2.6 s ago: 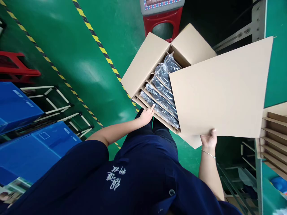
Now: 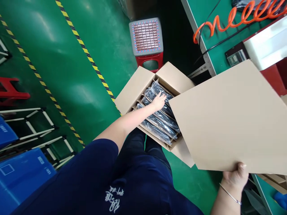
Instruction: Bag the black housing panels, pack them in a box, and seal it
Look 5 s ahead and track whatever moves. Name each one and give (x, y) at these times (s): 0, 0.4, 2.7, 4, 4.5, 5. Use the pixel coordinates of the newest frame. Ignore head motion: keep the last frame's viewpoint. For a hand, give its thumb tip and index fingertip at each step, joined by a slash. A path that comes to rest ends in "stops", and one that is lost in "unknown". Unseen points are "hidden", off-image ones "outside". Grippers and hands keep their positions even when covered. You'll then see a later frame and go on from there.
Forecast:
flat cardboard sheet: (231, 122) (180, 125) (143, 119) (158, 114) (167, 116) (164, 116)
left hand: (162, 103)/(163, 103) (135, 119)/(139, 113) (139, 126)/(140, 119) (151, 108)/(150, 102) (159, 98)/(159, 92) (121, 98)/(124, 103)
right hand: (237, 164)/(243, 157) (204, 144)/(203, 143) unknown

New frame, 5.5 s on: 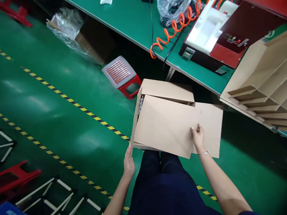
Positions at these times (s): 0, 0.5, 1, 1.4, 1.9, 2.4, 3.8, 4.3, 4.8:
flat cardboard sheet: (165, 125) (170, 128) (166, 127) (166, 127) (166, 127) (166, 127) hidden hidden hidden
cardboard box: (162, 121) (164, 123) (162, 123) (160, 125) (161, 126) (164, 124) (164, 117) (163, 121) (162, 124)
blue and orange tape dispenser: outside outside outside outside outside outside outside outside (278, 163)
left hand: (131, 158)/(130, 146) (135, 158)/(135, 146) (147, 145)/(151, 139) (140, 138)/(132, 132) (137, 139)/(135, 138) (118, 136)/(121, 128) unknown
right hand: (192, 127)/(196, 123) (191, 119)/(188, 116) (224, 138)/(218, 139) (170, 138)/(169, 131) (156, 138)/(152, 133) (180, 94)/(181, 94) (193, 118)/(189, 113) outside outside/(284, 163)

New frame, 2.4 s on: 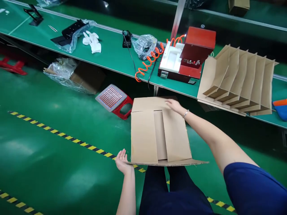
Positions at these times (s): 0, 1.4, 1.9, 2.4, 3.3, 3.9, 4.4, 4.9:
cardboard box: (160, 134) (160, 128) (159, 131) (159, 135) (156, 135) (159, 127) stops
blue and orange tape dispenser: (281, 109) (281, 109) outside (261, 144) (160, 116) (154, 134) (154, 133) (148, 131)
right hand: (166, 105)/(167, 105) (183, 122)/(179, 119) outside (271, 141)/(264, 143) (160, 124)/(160, 110) (162, 138)/(154, 126) (161, 138)/(153, 129) (153, 136)/(146, 128)

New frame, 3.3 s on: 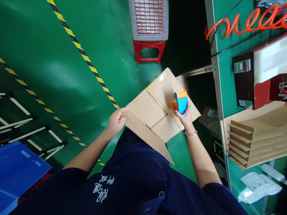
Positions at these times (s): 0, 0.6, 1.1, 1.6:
cardboard box: (161, 112) (166, 107) stops
blue and orange tape dispenser: (180, 102) (162, 111) (161, 110) (158, 103)
left hand: (122, 116)/(130, 108) (153, 90)/(152, 80) (158, 97)/(155, 99) (138, 73)/(137, 75)
right hand: (175, 111)/(187, 99) (166, 121)/(168, 106) (164, 120)/(165, 107) (159, 113)/(160, 101)

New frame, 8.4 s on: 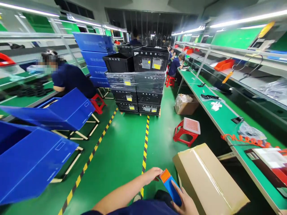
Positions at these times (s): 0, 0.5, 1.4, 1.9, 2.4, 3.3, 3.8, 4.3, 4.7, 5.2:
cardboard box: (209, 181) (209, 181) (209, 181) (209, 181) (209, 181) (209, 181) (209, 181) (209, 181) (209, 181) (208, 175)
blue and orange tape dispenser: (171, 187) (197, 159) (193, 146) (182, 149) (173, 154) (224, 208) outside outside outside outside
left hand: (164, 173)/(163, 175) (196, 147)/(194, 149) (207, 143)/(204, 142) (205, 149)/(204, 146) (206, 149)/(204, 146) (240, 203)/(230, 199) outside/(243, 213) (248, 194)/(244, 192) (244, 193)/(238, 192) (246, 197)/(238, 192)
right hand: (174, 203)/(171, 182) (195, 166)/(201, 156) (189, 143)/(194, 148) (177, 146)/(183, 151) (173, 152)/(174, 157) (217, 206)/(228, 210) outside outside outside outside

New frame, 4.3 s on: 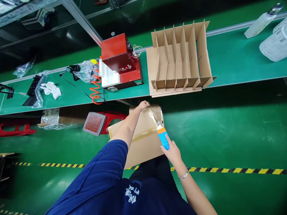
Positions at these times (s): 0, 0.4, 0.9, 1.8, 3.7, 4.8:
blue and orange tape dispenser: (163, 138) (165, 138) (176, 171) (228, 111) hidden hidden
left hand: (150, 103)/(149, 104) (150, 107)/(150, 110) (152, 107)/(150, 109) (149, 112)/(149, 108) unknown
right hand: (163, 145)/(166, 134) (163, 146)/(166, 135) (176, 183)/(177, 170) (221, 118)/(231, 110) (166, 147)/(165, 144) (146, 124)/(146, 117)

